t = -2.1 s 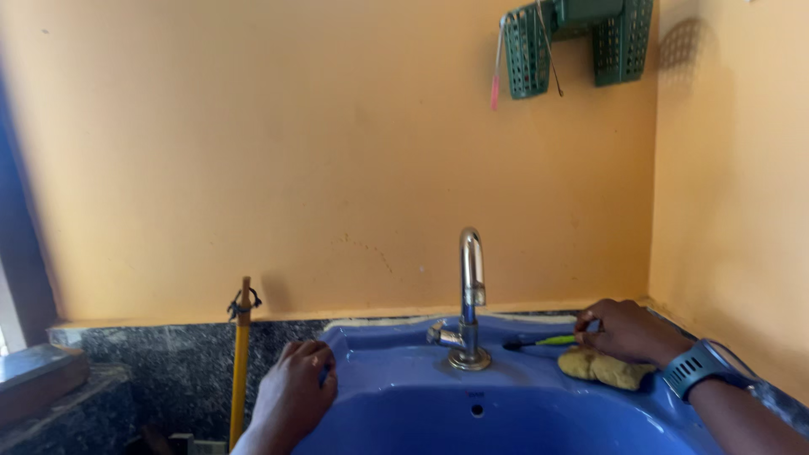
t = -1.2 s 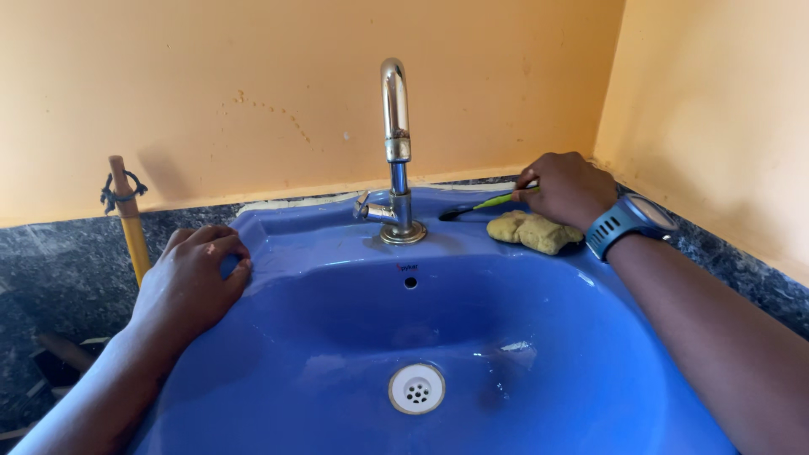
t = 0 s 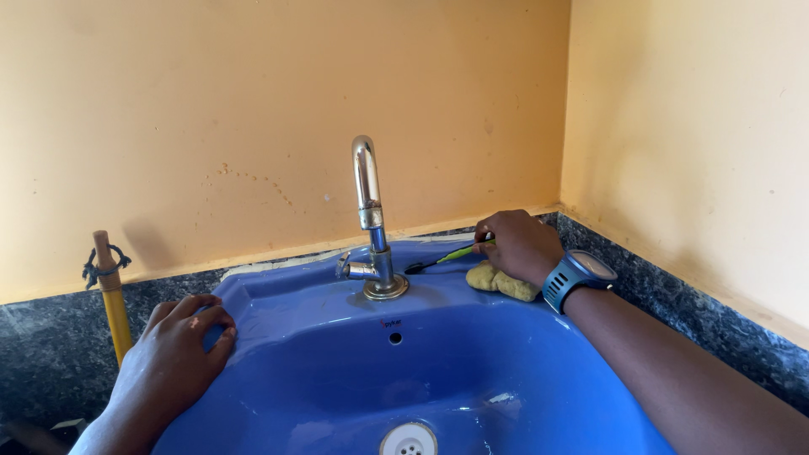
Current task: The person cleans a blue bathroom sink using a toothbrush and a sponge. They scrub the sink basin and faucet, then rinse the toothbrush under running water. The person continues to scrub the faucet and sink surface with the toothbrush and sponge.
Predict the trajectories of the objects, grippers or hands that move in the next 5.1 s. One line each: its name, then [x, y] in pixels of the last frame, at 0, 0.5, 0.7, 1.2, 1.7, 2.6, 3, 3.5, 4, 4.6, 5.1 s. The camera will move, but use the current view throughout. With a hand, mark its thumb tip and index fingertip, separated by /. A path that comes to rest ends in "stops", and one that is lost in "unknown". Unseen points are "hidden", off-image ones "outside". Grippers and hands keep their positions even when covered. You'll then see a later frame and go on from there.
green and black toothbrush: [458, 254] [449, 252] [449, 254] [447, 252] [434, 254] [458, 248] [483, 254] [460, 252] [435, 254] [399, 270] [399, 268]
right hand: [474, 249]/[482, 244] [469, 251]/[478, 246] [466, 253]/[476, 245] [466, 249]/[475, 243] [453, 252]/[461, 248] [473, 246]/[485, 241] [497, 250]/[508, 245] [474, 250]/[490, 243] [450, 254]/[465, 243] [411, 270]/[425, 261] [413, 269]/[431, 260]

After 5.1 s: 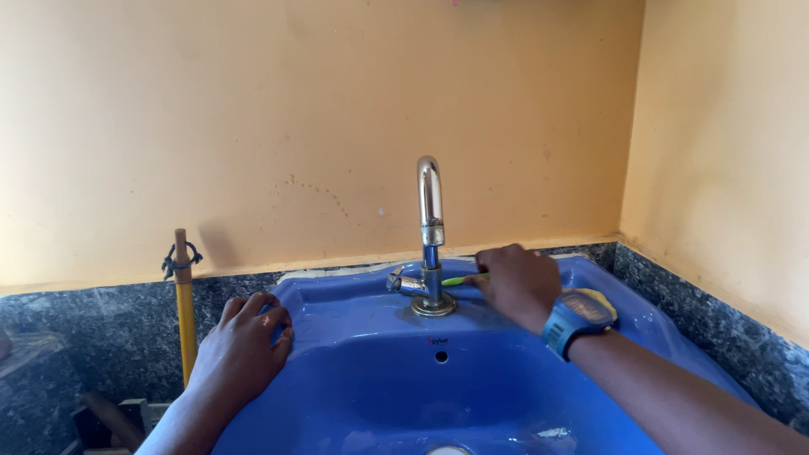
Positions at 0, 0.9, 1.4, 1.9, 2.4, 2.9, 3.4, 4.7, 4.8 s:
green and black toothbrush: [453, 282] [459, 312] [407, 315] [353, 309] [362, 308] [352, 311] [346, 319] [429, 387] [394, 346]
left hand: [289, 335]/[286, 322] [297, 331]/[295, 322] [285, 328]/[283, 308] [277, 319]/[269, 305] [281, 318]/[271, 304] [281, 318]/[270, 303] [281, 318]/[271, 307] [274, 313]/[268, 298] [275, 314]/[270, 300]
right hand: [467, 283]/[484, 276] [480, 308]/[478, 298] [438, 341]/[425, 322] [380, 310]/[369, 306] [385, 317]/[369, 300] [373, 316]/[356, 303] [358, 327]/[356, 314] [443, 377]/[432, 360] [428, 349]/[430, 339]

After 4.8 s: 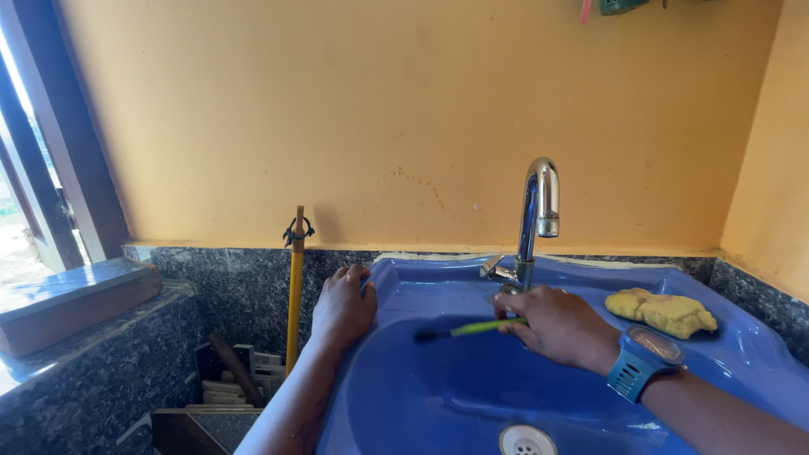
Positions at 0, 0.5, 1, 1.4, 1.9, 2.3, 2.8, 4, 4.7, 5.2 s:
green and black toothbrush: [478, 327] [496, 352] [494, 364] [477, 346] [460, 358] [442, 368] [443, 372] [450, 445] [466, 414] [447, 405]
right hand: [512, 334]/[513, 327] [518, 347]/[510, 330] [519, 359]/[512, 342] [504, 347]/[499, 333] [482, 372]/[477, 360] [468, 398]/[468, 393] [470, 399]/[466, 384] [472, 443]/[465, 428] [493, 429]/[495, 419] [486, 417]/[473, 399]

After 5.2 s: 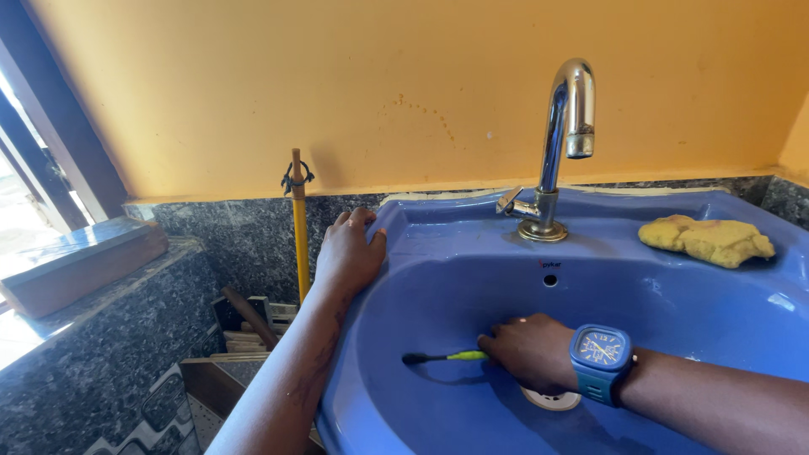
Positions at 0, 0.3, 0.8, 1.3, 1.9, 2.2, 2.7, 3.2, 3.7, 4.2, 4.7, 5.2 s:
green and black toothbrush: [466, 356] [479, 280] [475, 264] [487, 270] [475, 266] [477, 276] [472, 277] [543, 237] [564, 243] [619, 232] [606, 233] [601, 238]
left hand: [382, 232]/[371, 216] [386, 232]/[374, 214] [383, 232]/[372, 216] [383, 232]/[371, 215] [383, 235]/[370, 218] [384, 235]/[372, 217] [383, 235]/[372, 218] [383, 237]/[370, 220] [383, 245]/[370, 225] [487, 235]/[475, 192] [508, 221]/[509, 200] [506, 216]/[505, 201]
right hand: [508, 366]/[494, 350] [489, 306]/[508, 295] [494, 264]/[498, 258] [511, 267]/[522, 262] [506, 269]/[513, 264] [508, 277]/[516, 275] [507, 280]/[512, 281] [563, 246]/[560, 231] [592, 248]/[583, 242] [655, 231]/[638, 224] [636, 232]/[622, 231] [634, 240]/[617, 243]

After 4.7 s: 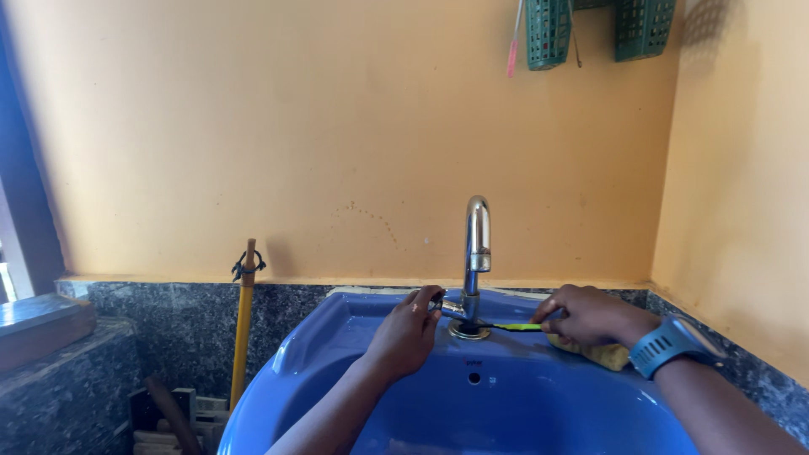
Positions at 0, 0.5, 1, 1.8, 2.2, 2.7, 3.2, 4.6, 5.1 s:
left hand: [437, 313]/[439, 293] [435, 308]/[436, 294] [441, 310]/[439, 297] [440, 293]/[436, 302] [441, 290]/[435, 299] [440, 291]/[436, 300] [441, 289]/[435, 302] [434, 283]/[429, 283] [437, 284]/[434, 282]
right hand: [544, 328]/[535, 326] [545, 335]/[534, 336] [544, 339]/[538, 336] [545, 333]/[537, 328] [540, 334]/[532, 331] [546, 331]/[537, 326] [542, 324]/[536, 316] stops

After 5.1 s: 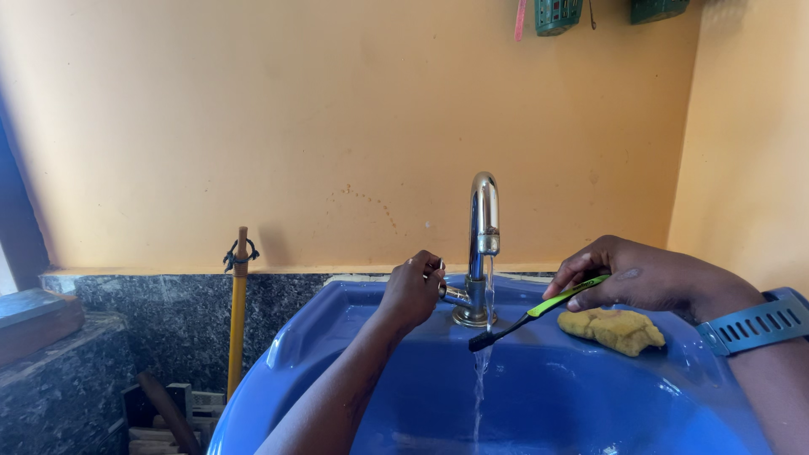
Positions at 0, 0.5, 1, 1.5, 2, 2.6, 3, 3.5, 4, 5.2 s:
green and black toothbrush: [544, 308] [546, 306] [546, 305] [545, 303] [545, 302] [544, 302] [541, 300] [525, 295] [527, 311] [529, 309]
left hand: [441, 271]/[438, 269] [444, 274]/[442, 266] [448, 278]/[446, 268] [460, 275]/[450, 280] [460, 276]/[447, 282] [459, 278]/[446, 282] [458, 276]/[447, 282] stops
right hand: [566, 311]/[549, 298] [566, 310]/[551, 297] [567, 310]/[552, 297] [567, 307]/[553, 294] [569, 303]/[555, 289] [567, 306]/[554, 290] [569, 306]/[554, 291] [555, 295]/[553, 287] [558, 310]/[557, 310] [555, 314]/[549, 314]

